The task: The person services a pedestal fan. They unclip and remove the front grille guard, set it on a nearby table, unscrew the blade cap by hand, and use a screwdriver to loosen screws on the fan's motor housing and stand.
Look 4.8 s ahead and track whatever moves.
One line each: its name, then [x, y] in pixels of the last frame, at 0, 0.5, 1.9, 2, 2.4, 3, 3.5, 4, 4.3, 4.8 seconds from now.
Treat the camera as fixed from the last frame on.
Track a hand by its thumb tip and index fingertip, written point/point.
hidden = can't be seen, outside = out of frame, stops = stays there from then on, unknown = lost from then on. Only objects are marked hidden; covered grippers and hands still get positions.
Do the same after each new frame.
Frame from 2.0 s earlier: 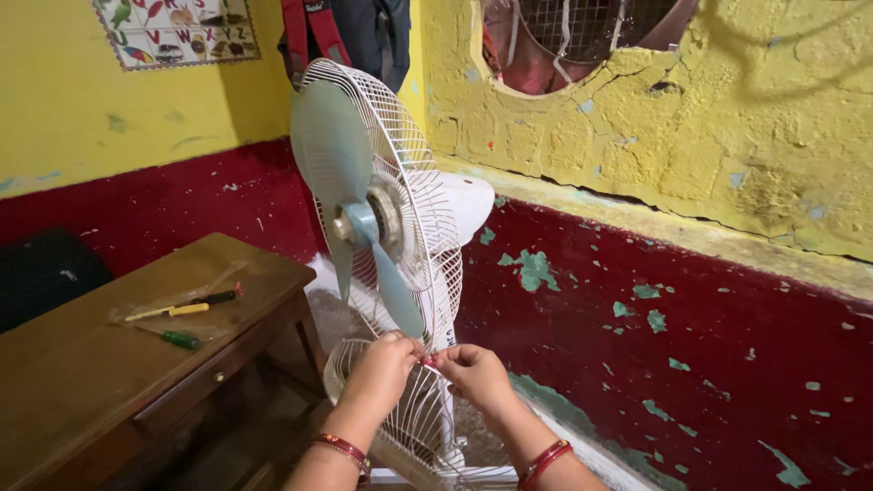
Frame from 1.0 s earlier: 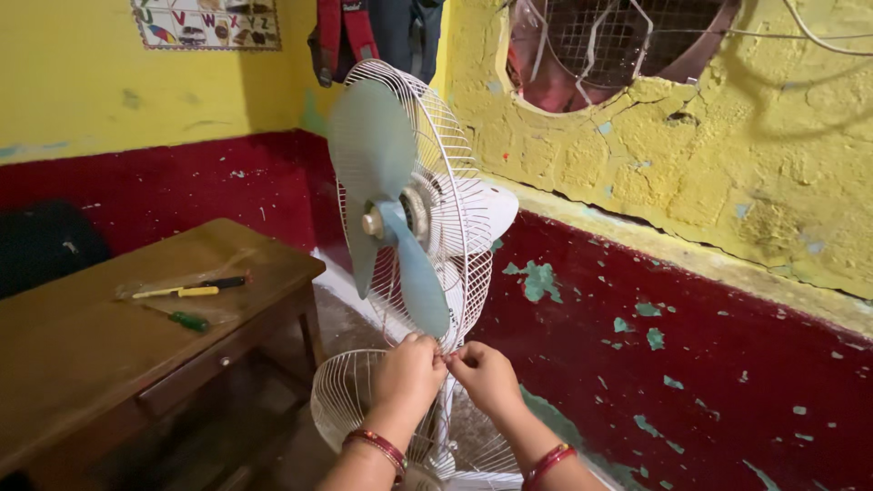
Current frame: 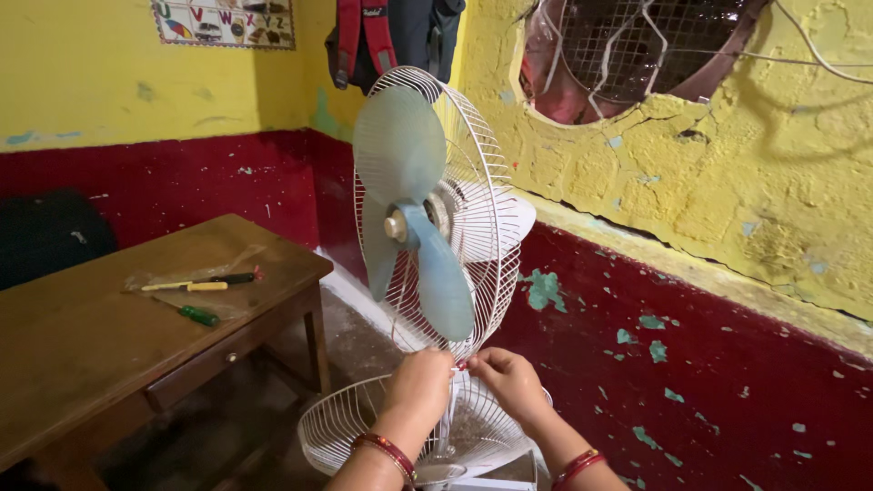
white wire front fan grille: [426, 436] [440, 437] [450, 430] [448, 429] [443, 433] [450, 427] [459, 423] [458, 418] [455, 420] [443, 419]
left hand: [445, 370]/[447, 374] [464, 372]/[454, 372] [456, 368]/[451, 345] [453, 367]/[451, 348] [455, 379]/[453, 363] [458, 377]/[454, 359] [465, 366]/[459, 345] [457, 368]/[454, 349] [458, 368]/[458, 350] [464, 371]/[462, 350]
right hand: [471, 361]/[470, 369] [479, 368]/[478, 372] [471, 375]/[467, 378] [474, 375]/[470, 378] [474, 373]/[471, 377] [471, 374]/[468, 378] [483, 376]/[475, 381] [468, 375]/[471, 382] [470, 380]/[469, 390] [477, 378]/[477, 386]

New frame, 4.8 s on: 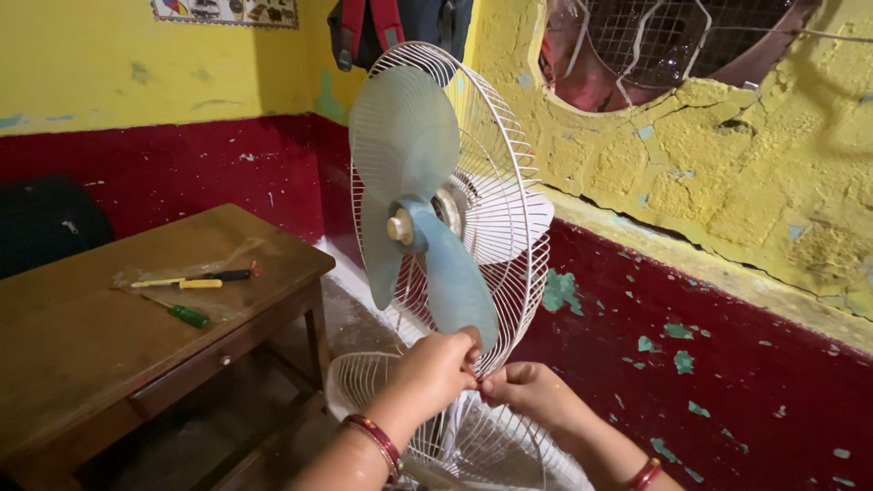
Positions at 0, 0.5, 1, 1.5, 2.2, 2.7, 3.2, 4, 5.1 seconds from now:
left hand: [474, 379]/[471, 356] [468, 377]/[464, 372] [498, 426]/[463, 379] [496, 433]/[442, 371] [495, 429]/[447, 358] [497, 430]/[446, 357] [504, 426]/[453, 357] [499, 425]/[460, 374] [505, 430]/[458, 359]
right hand: [487, 385]/[487, 393] [484, 389]/[482, 390] [481, 383]/[463, 383] [457, 376]/[444, 385] [464, 380]/[453, 382] [465, 377]/[462, 382] [464, 375]/[471, 381] [483, 381]/[462, 378] [482, 378]/[488, 375]

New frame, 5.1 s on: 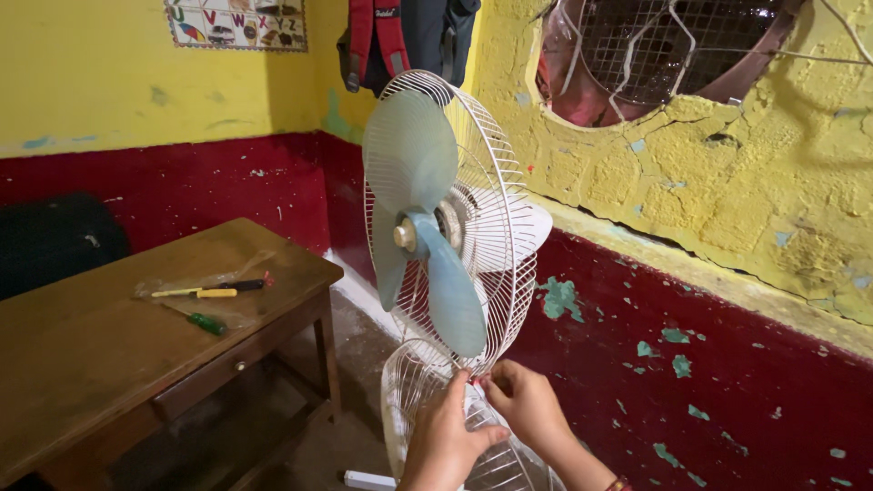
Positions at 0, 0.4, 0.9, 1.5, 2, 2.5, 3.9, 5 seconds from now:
white wire front fan grille: [461, 430] [459, 430] [450, 432] [451, 432] [458, 443] [475, 436] [537, 444] [482, 443]
left hand: [508, 434]/[462, 365] [506, 435]/[463, 380] [503, 432]/[472, 380] [506, 433]/[461, 379] [493, 424]/[477, 407] [498, 389]/[487, 393] [530, 377]/[525, 372] [500, 377]/[496, 374]
right hand: [485, 384]/[491, 382] [494, 382]/[490, 375] [491, 372]/[487, 377] [483, 377]/[478, 388] [509, 403]/[502, 399] [553, 389]/[541, 372] [556, 376]/[541, 360] [503, 405]/[518, 387]

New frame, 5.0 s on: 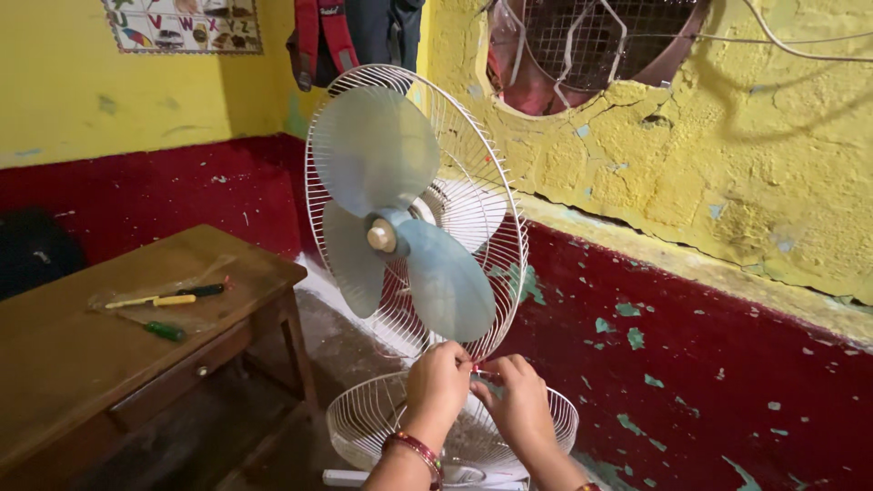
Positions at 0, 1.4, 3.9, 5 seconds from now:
white wire front fan grille: [453, 427] [447, 435] [447, 421] [430, 426]
white pedestal fan with blue blades: [417, 221] [399, 209] [410, 211] [402, 213]
right hand: [471, 388]/[485, 370] [477, 349]/[484, 352] [667, 254]/[667, 234] [473, 359]/[478, 357]

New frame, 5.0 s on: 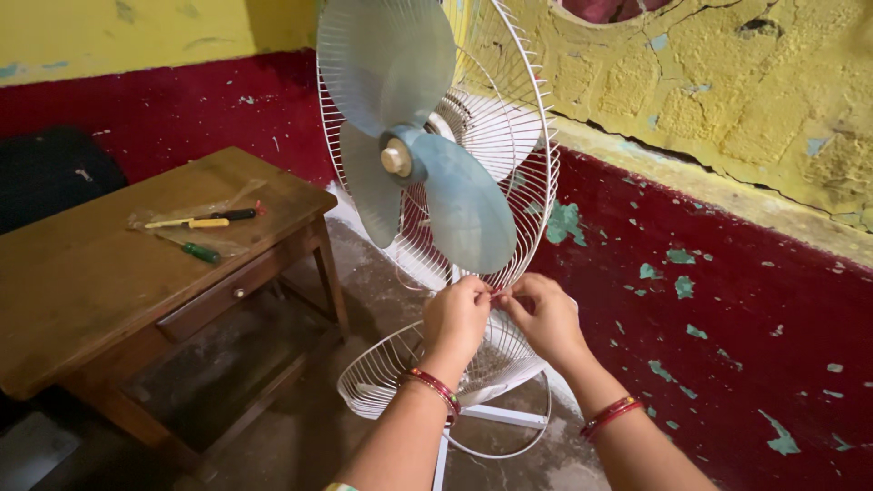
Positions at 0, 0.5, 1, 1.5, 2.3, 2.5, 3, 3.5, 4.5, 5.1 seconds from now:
white wire front fan grille: [457, 359] [451, 359] [455, 364] [465, 364] [474, 376] [489, 367] [464, 370] [457, 364] [458, 364] [474, 374]
left hand: [487, 292]/[487, 291] [482, 288]/[480, 291] [484, 293]/[480, 295] [482, 296]/[474, 293] [471, 293]/[469, 293] [471, 294]/[472, 291] [471, 296]/[475, 299] [473, 299]/[474, 297] [477, 301]/[479, 297] [482, 316]/[483, 301]
right hand: [504, 298]/[509, 296] [494, 296]/[495, 301] [497, 299]/[499, 305] [492, 299]/[497, 307] [487, 309]/[496, 304] [485, 312]/[492, 309] [484, 319]/[492, 313] [479, 316]/[498, 307] [491, 314]/[497, 307] [498, 313]/[499, 306]

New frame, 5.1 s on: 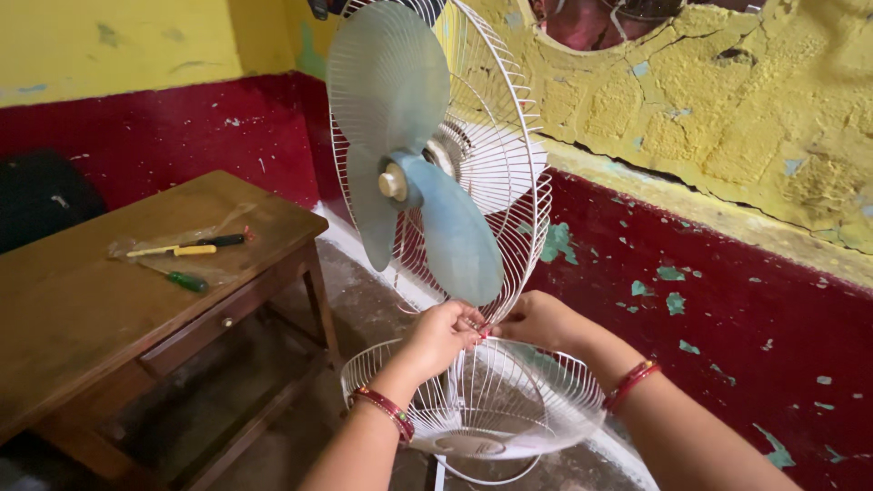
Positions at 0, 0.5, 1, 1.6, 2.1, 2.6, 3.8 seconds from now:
white wire front fan grille: [472, 397] [473, 396] [472, 401] [459, 397] [445, 393] [455, 406] [476, 390]
left hand: [478, 337]/[478, 322] [477, 338]/[472, 317] [475, 340]/[470, 319] [479, 340]/[474, 317] [482, 338]/[476, 320] [476, 335]/[475, 342] [477, 328]/[472, 338]
right hand: [494, 334]/[494, 327] [486, 338]/[480, 340] [488, 340]/[483, 346] [490, 339]/[477, 331] [487, 338]/[480, 315] [500, 334]/[493, 319] [491, 333]/[490, 324]

